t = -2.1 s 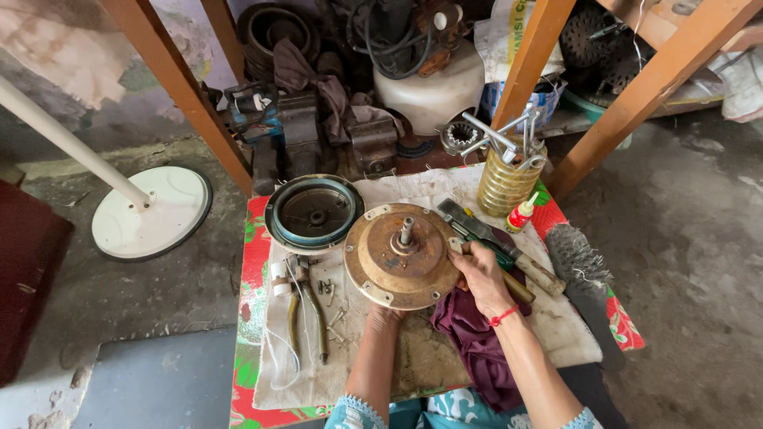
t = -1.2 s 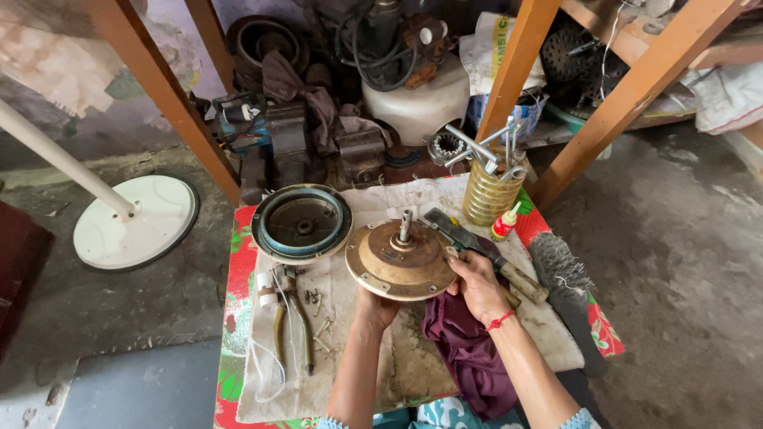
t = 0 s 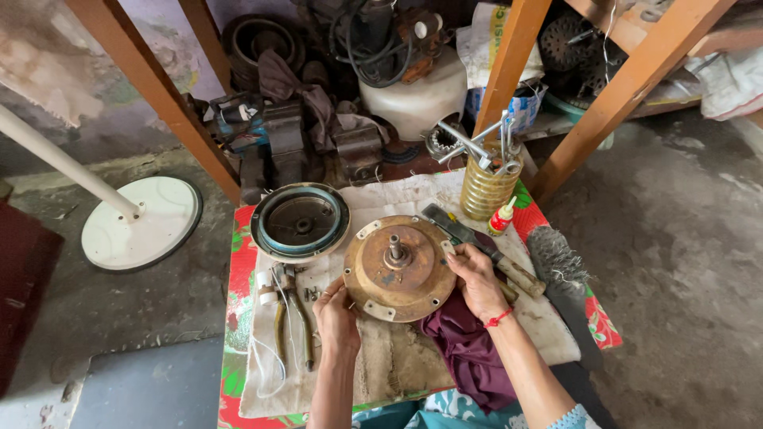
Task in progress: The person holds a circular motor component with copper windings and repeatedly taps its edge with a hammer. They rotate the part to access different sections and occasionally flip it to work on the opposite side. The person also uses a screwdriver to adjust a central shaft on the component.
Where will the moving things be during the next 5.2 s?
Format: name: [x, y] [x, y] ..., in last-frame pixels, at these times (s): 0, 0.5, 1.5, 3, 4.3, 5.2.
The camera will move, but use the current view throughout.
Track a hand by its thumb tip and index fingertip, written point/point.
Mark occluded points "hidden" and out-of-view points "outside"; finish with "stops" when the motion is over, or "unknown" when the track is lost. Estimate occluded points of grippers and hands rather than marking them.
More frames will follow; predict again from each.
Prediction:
round bronze motor housing with shaft: [399, 267] [391, 257] [384, 258] [386, 258] [387, 259] [380, 240]
hammer with yellow wooden handle: [505, 290] [505, 290] [505, 290] [505, 290] [505, 290] [478, 257]
left hand: [343, 286]/[353, 272] [329, 261]/[339, 259] [337, 245]/[341, 253] [332, 245]/[345, 257] [352, 216]/[347, 227] [377, 192]/[361, 191]
right hand: [451, 256]/[449, 253] [438, 259]/[439, 259] [429, 255]/[434, 244] [445, 258]/[454, 247] [438, 249]/[433, 246] [477, 260]/[486, 264]

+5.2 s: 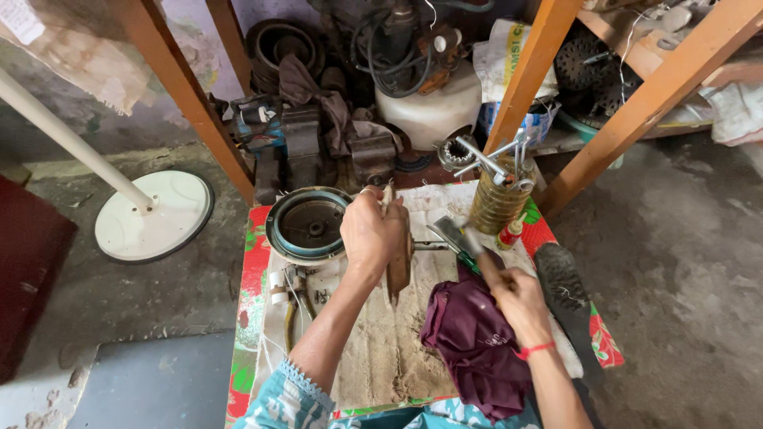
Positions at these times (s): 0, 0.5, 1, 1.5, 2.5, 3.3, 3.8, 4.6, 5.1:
round bronze motor housing with shaft: [397, 247] [390, 249] [387, 247] [394, 248] [391, 247] [374, 243] [399, 248] [380, 246] [400, 248]
hammer with yellow wooden handle: [490, 269] [505, 296] [492, 304] [465, 308] [481, 301] [516, 288] [462, 305] [500, 296] [464, 305]
left hand: [397, 200]/[381, 198] [385, 202]/[369, 201] [385, 198]/[370, 201] [394, 198]/[378, 200] [392, 197]/[376, 201] [376, 193]/[358, 197] [399, 197]/[384, 201] [383, 196]/[368, 199] [398, 201]/[383, 205]
right hand: [487, 272]/[495, 276] [509, 289]/[483, 298] [494, 296]/[472, 308] [482, 303]/[460, 310] [486, 296]/[464, 304] [526, 287]/[502, 295] [465, 302]/[449, 316] [506, 295]/[484, 305] [465, 302]/[449, 318]

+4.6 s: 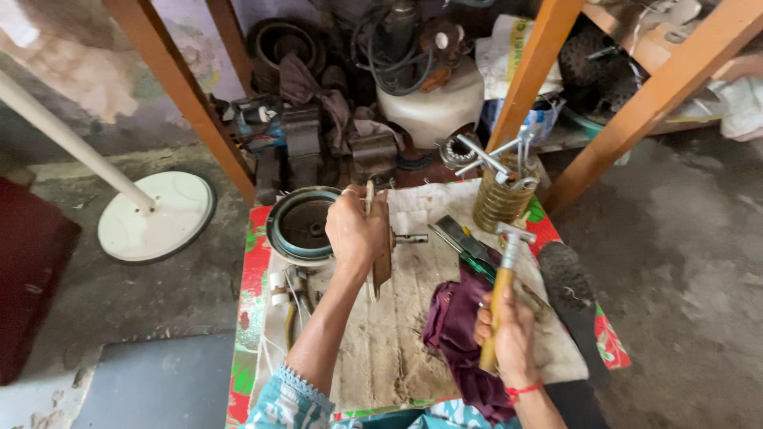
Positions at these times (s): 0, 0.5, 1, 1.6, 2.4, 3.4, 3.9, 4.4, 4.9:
round bronze motor housing with shaft: [380, 243] [401, 245] [395, 244] [390, 238] [389, 249] [390, 245] [390, 245] [372, 241] [402, 251]
hammer with yellow wooden handle: [501, 293] [464, 305] [599, 289] [485, 291] [456, 304] [457, 312] [465, 305] [501, 309] [477, 307]
left hand: [382, 192]/[367, 195] [398, 196]/[383, 201] [395, 196]/[382, 200] [384, 188]/[371, 195] [387, 200]/[368, 200] [396, 196]/[383, 200] [393, 197]/[378, 200] [375, 192]/[360, 198] [402, 200]/[384, 207]
right hand: [510, 292]/[488, 302] [468, 299]/[452, 314] [590, 291]/[552, 288] [491, 286]/[472, 297] [456, 305]/[443, 318] [456, 313]/[439, 324] [474, 305]/[456, 312] [492, 311]/[472, 319] [477, 306]/[461, 318]

